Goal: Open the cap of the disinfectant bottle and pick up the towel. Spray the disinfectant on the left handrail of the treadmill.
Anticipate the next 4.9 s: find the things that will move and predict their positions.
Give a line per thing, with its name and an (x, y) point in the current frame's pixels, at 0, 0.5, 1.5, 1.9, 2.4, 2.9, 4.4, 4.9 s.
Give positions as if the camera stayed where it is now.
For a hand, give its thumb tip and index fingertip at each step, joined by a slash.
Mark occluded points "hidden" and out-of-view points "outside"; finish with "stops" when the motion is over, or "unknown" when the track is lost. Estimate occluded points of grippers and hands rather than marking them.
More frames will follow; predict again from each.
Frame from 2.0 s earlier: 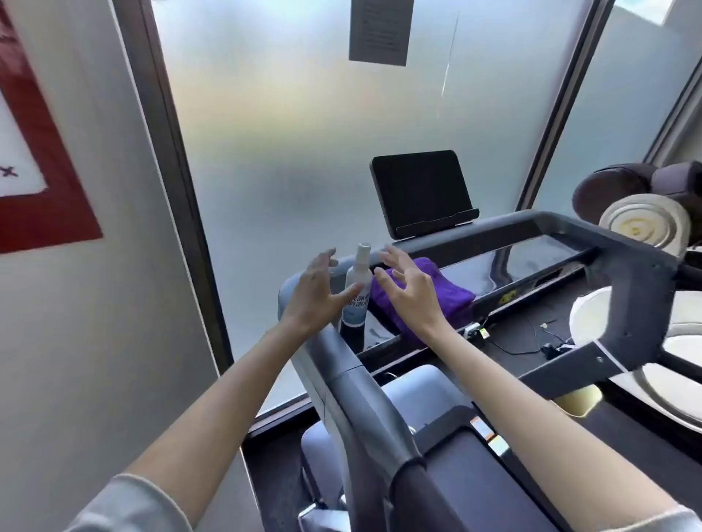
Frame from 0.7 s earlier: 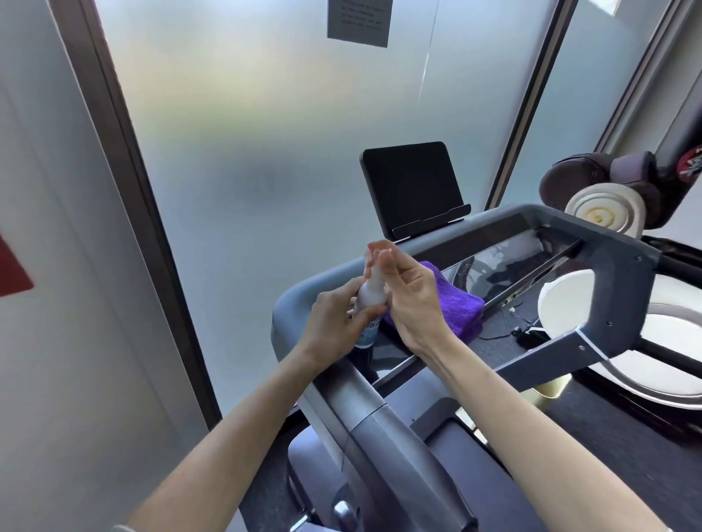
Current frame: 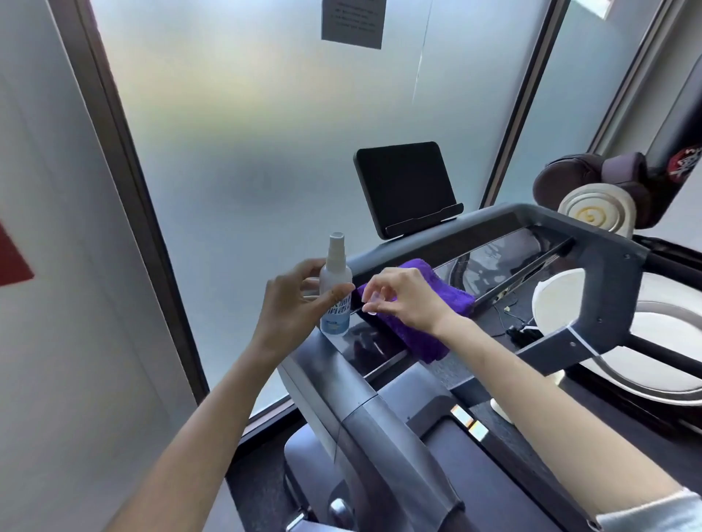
white disinfectant spray bottle: (336, 289) (335, 294) (440, 303) (449, 305) (443, 296) (466, 293) outside outside
small clear bottle cap: (373, 304) (359, 318) stops
purple towel: (422, 307) (422, 307) (422, 307) (410, 298) (410, 300) (409, 261) hidden hidden
left hand: (349, 285)/(339, 265) (350, 289)/(337, 269) (381, 277)/(369, 270) (400, 296)/(372, 286) (401, 291)/(379, 288) (416, 238)/(409, 240) outside outside
right hand: (362, 308)/(367, 301) (352, 333)/(352, 311) (441, 262)/(445, 240) (446, 261)/(459, 243) (422, 285)/(451, 232) (443, 276)/(468, 224) outside outside

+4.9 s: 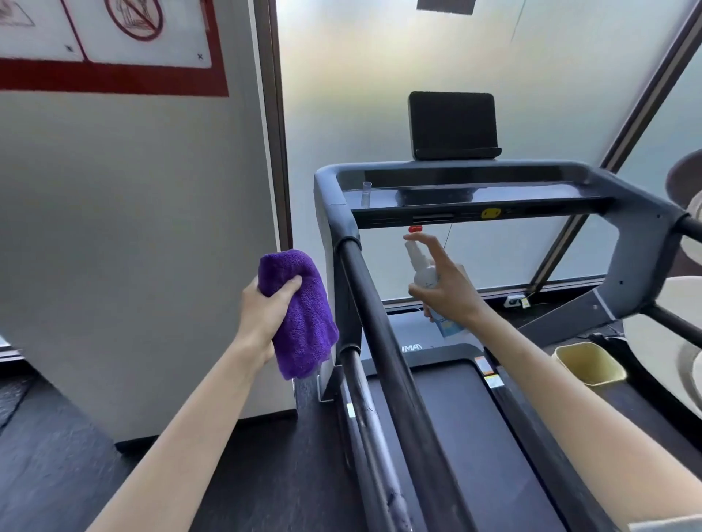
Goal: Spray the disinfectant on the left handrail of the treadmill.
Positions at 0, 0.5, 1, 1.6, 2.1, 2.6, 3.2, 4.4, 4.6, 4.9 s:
white disinfectant spray bottle: (434, 291) (432, 284) (427, 276) (418, 284) (418, 279) (422, 262) (419, 267) (432, 291) (444, 312) (454, 315)
purple towel: (299, 313) (306, 303) (305, 301) (303, 304) (301, 305) (301, 301) (302, 301) (311, 307) (317, 316) (317, 328)
left hand: (299, 275)/(295, 270) (308, 266)/(302, 261) (307, 266)/(301, 260) (305, 268)/(300, 262) (304, 270)/(298, 263) (304, 267)/(299, 260) (305, 267)/(300, 261) (315, 272)/(309, 265) (321, 279)/(314, 273) (321, 288)/(314, 282)
right hand: (415, 284)/(407, 238) (412, 278)/(403, 238) (411, 272)/(403, 231) (394, 276)/(393, 235) (403, 258)/(405, 224) (395, 254)/(406, 228) (395, 256)/(408, 211) (413, 286)/(401, 239) (426, 302)/(411, 261) (435, 309)/(427, 263)

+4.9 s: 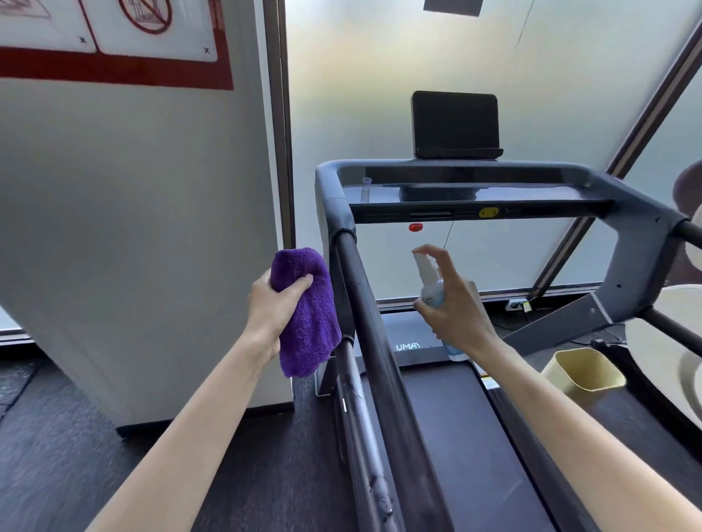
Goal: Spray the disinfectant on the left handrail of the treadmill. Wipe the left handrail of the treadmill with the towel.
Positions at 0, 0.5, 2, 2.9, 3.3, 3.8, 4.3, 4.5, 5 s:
white disinfectant spray bottle: (440, 305) (464, 361) (509, 449) (450, 349) (468, 351) (439, 321) (432, 319) stops
purple towel: (306, 312) (302, 335) (363, 423) (361, 281) (373, 318) (352, 256) (354, 269) (348, 250) (359, 280)
left hand: (312, 274)/(305, 268) (309, 294)/(299, 288) (373, 371)/(373, 370) (384, 276)/(369, 259) (406, 318)/(391, 312) (378, 252)/(356, 238) (373, 264)/(356, 245) (367, 247)/(348, 229) (379, 279)/(359, 257)
right hand: (422, 299)/(416, 253) (442, 350)/(432, 299) (479, 423)/(487, 362) (428, 337)/(434, 285) (441, 337)/(453, 285) (419, 313)/(427, 259) (413, 311)/(418, 262) stops

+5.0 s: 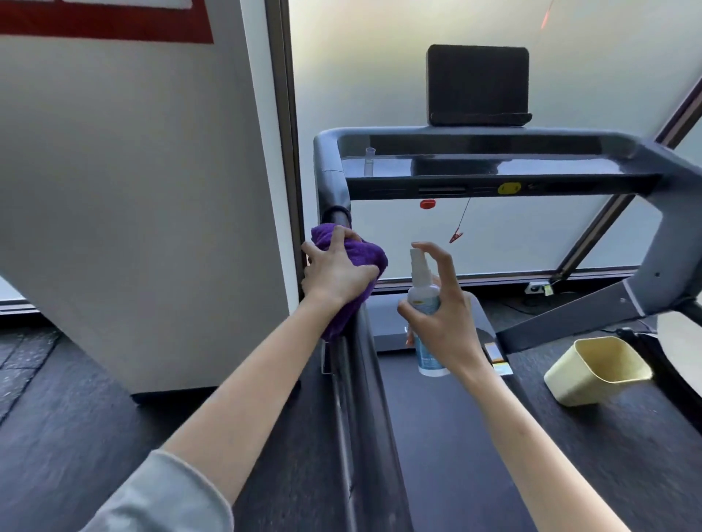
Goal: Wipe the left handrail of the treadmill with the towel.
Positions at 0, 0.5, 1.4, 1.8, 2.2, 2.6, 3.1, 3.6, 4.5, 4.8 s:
white disinfectant spray bottle: (427, 314) (455, 336) (475, 400) (486, 418) (512, 473) (506, 477) outside outside outside outside
purple towel: (349, 267) (341, 256) (363, 383) (358, 312) (398, 520) (365, 373) (390, 529) outside outside outside
left hand: (371, 266)/(351, 240) (365, 252)/(345, 229) (400, 392)/(384, 333) (383, 316)/(369, 280) outside/(431, 484) (394, 382)/(381, 334) (442, 521)/(406, 465) outside outside outside
right hand: (406, 302)/(417, 244) (431, 318)/(443, 260) (452, 382)/(463, 325) (456, 394)/(467, 337) (472, 437)/(495, 385) (467, 446)/(484, 387) (473, 501)/(499, 451) outside outside outside

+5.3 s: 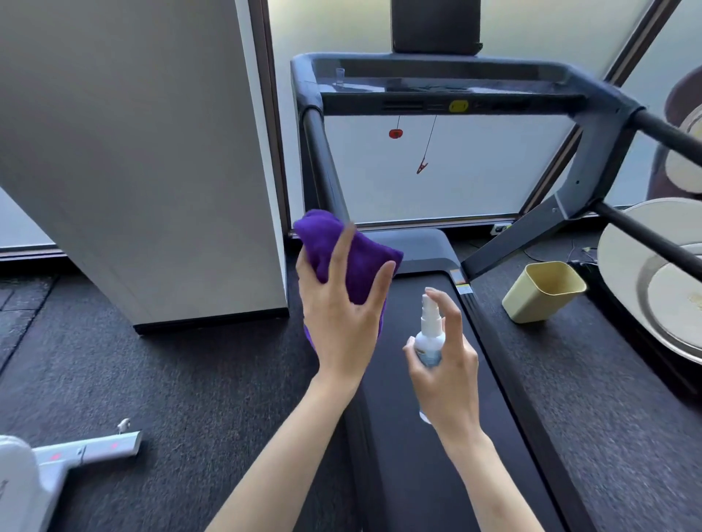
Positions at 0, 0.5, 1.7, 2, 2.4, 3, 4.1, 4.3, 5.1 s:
white disinfectant spray bottle: (430, 358) (437, 360) (388, 208) (368, 175) (369, 179) (393, 232) (416, 359) (384, 338) (280, 298)
purple towel: (347, 267) (343, 295) (331, 185) (322, 152) (321, 150) (334, 218) (325, 330) (299, 305) (239, 250)
left hand: (391, 265)/(351, 223) (386, 296)/(327, 258) (339, 155)/(333, 163) (332, 123)/(319, 134) (332, 121)/(323, 144) (354, 191)/(347, 205) (351, 330)/(319, 304) (314, 288)/(299, 269) (254, 232)/(258, 227)
right hand: (411, 342)/(425, 295) (416, 344)/(431, 295) (375, 203)/(383, 156) (358, 172)/(365, 126) (360, 174)/(369, 126) (377, 220)/(388, 169) (395, 341)/(407, 293) (368, 322)/(376, 267) (283, 285)/(299, 249)

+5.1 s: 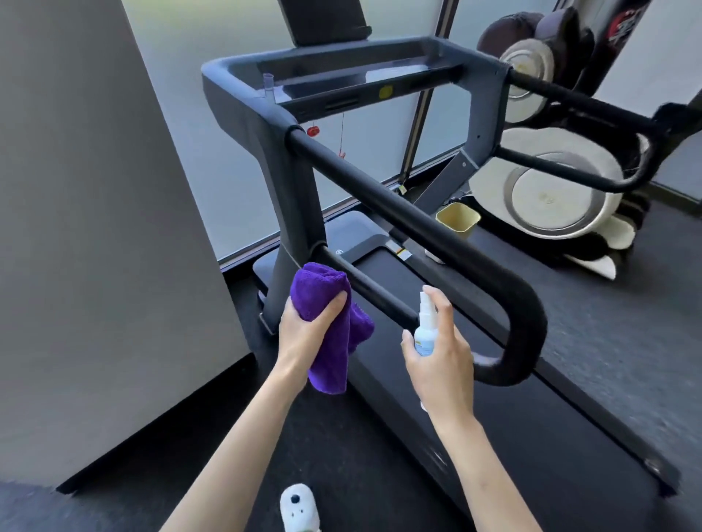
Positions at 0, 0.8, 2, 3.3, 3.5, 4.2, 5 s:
white disinfectant spray bottle: (427, 348) (338, 305) (381, 342) (387, 335) (397, 348) (425, 373) (476, 431)
purple towel: (327, 320) (261, 257) (293, 255) (340, 263) (371, 285) (363, 280) (416, 318)
left hand: (346, 293)/(325, 285) (273, 243)/(278, 239) (304, 240)/(303, 234) (365, 259)/(353, 265) (402, 283)/(390, 289) (393, 279)/(383, 284) (455, 318)/(441, 323)
right hand: (406, 333)/(425, 289) (338, 298)/(361, 263) (379, 341)/(408, 299) (384, 332)/(411, 290) (393, 345)/(424, 306) (420, 367)/(453, 329) (469, 420)/(514, 385)

